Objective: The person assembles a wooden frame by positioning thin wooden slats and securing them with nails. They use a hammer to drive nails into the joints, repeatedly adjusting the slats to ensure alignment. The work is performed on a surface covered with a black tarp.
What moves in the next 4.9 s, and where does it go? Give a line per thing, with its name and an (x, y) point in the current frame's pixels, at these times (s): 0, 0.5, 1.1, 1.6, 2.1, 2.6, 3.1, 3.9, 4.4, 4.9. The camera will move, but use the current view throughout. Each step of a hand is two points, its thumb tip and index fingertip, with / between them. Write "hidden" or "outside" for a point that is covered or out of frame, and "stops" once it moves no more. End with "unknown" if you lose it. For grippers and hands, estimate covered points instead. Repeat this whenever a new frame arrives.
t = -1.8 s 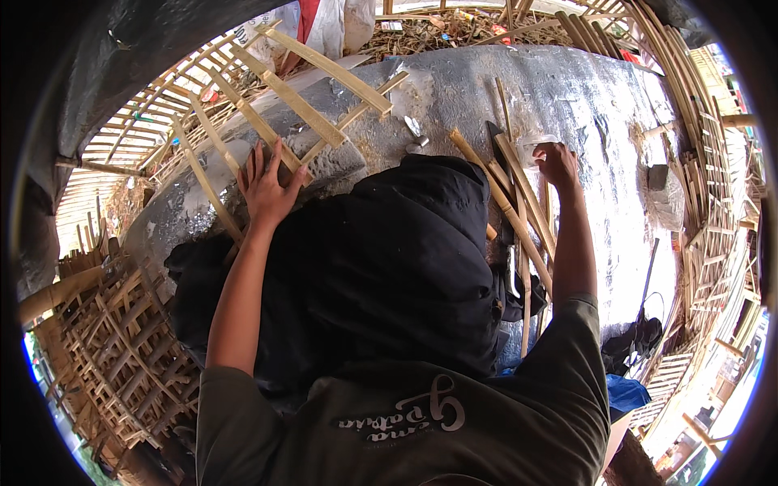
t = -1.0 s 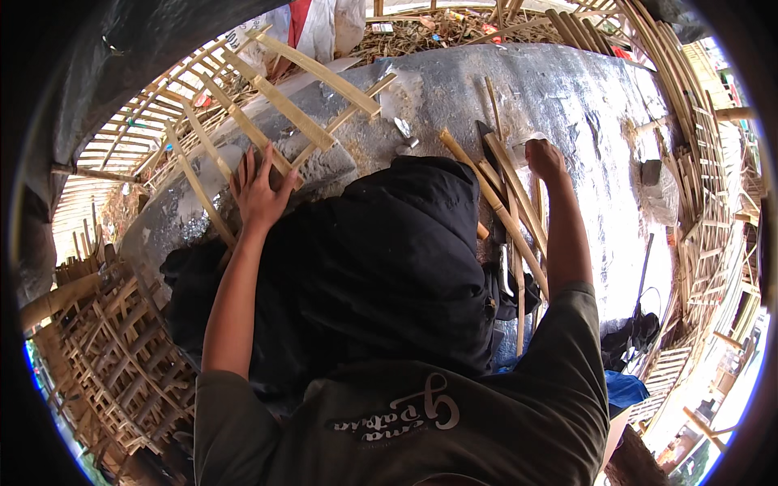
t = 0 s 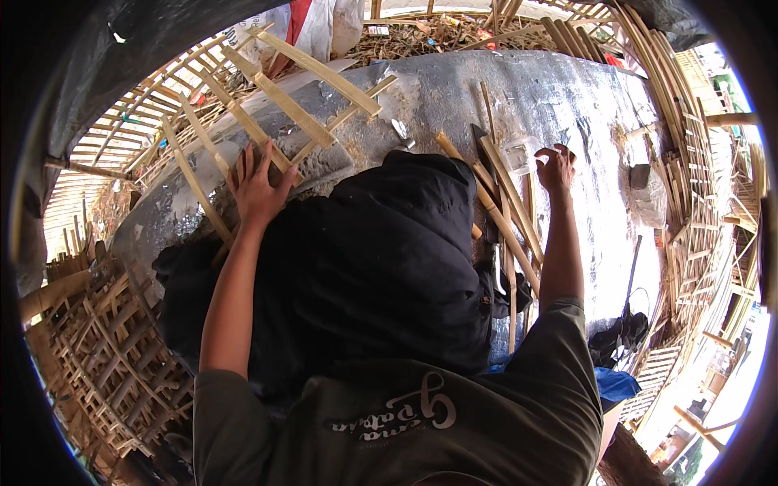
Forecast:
small metal nail: hidden hidden hidden hidden hidden hidden (558, 138) (484, 119) (408, 109) (292, 152)
right hand: (538, 163)/(537, 157) (510, 170)/(509, 157) (512, 165)/(511, 155) (510, 160)/(509, 156) (517, 160)/(515, 158) (540, 142)/(541, 140) (559, 140)/(560, 136) (545, 141)/(544, 132) (415, 113)/(410, 103) (295, 157)/(295, 149)

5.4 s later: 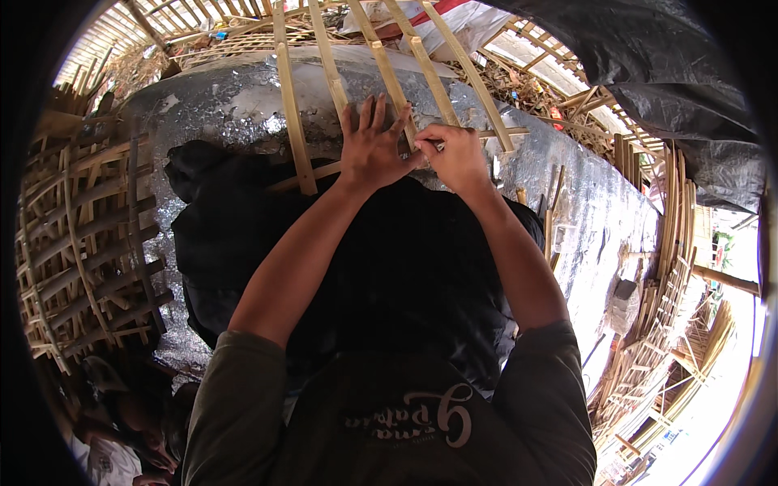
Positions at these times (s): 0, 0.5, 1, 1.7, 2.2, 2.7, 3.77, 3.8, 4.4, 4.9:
right hand: (416, 142)/(419, 137) (418, 136)/(420, 131) (416, 136)/(418, 131) (418, 136)/(422, 134) (424, 141)/(425, 141) (425, 140)/(423, 139) (426, 145)/(424, 142) stops

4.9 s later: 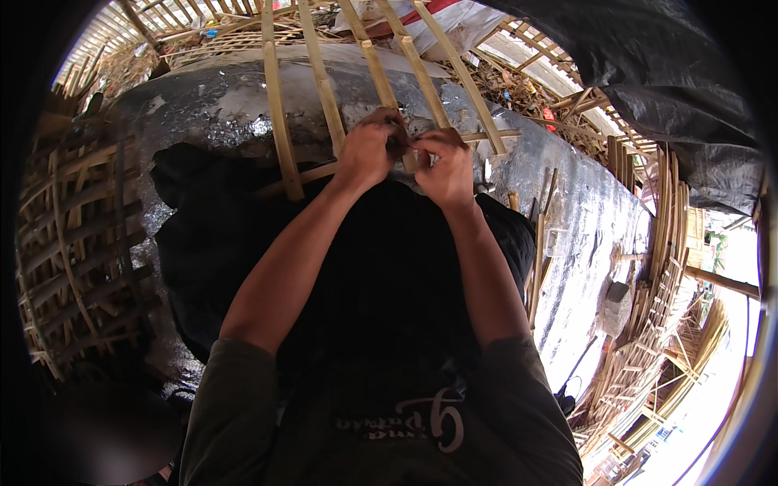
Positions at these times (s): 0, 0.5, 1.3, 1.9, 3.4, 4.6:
claw hammer with wooden handle: hidden hidden hidden (554, 208) (446, 152) (451, 152)
right hand: (422, 150)/(414, 141) (533, 155)/(531, 151) (492, 230)/(489, 230) (551, 217)/(547, 220) (460, 172)/(462, 156) (463, 171)/(467, 155)

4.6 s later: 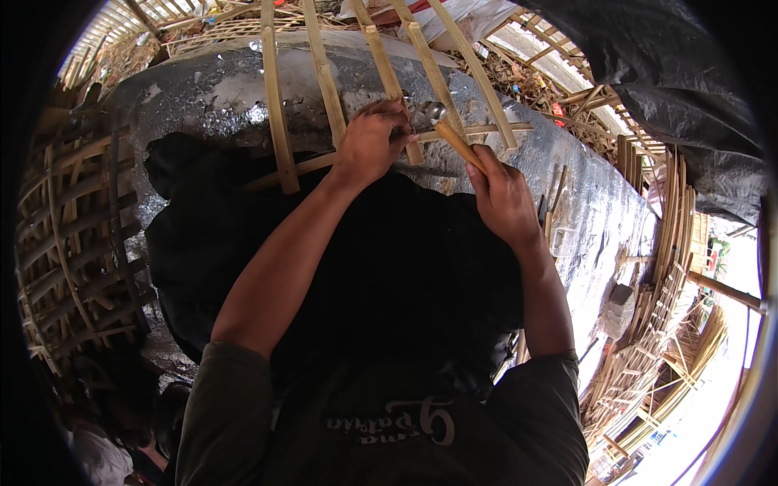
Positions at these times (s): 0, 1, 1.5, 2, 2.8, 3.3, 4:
claw hammer with wooden handle: (458, 145) (463, 145) (460, 146) (454, 146) (457, 145) (473, 144) (481, 140)

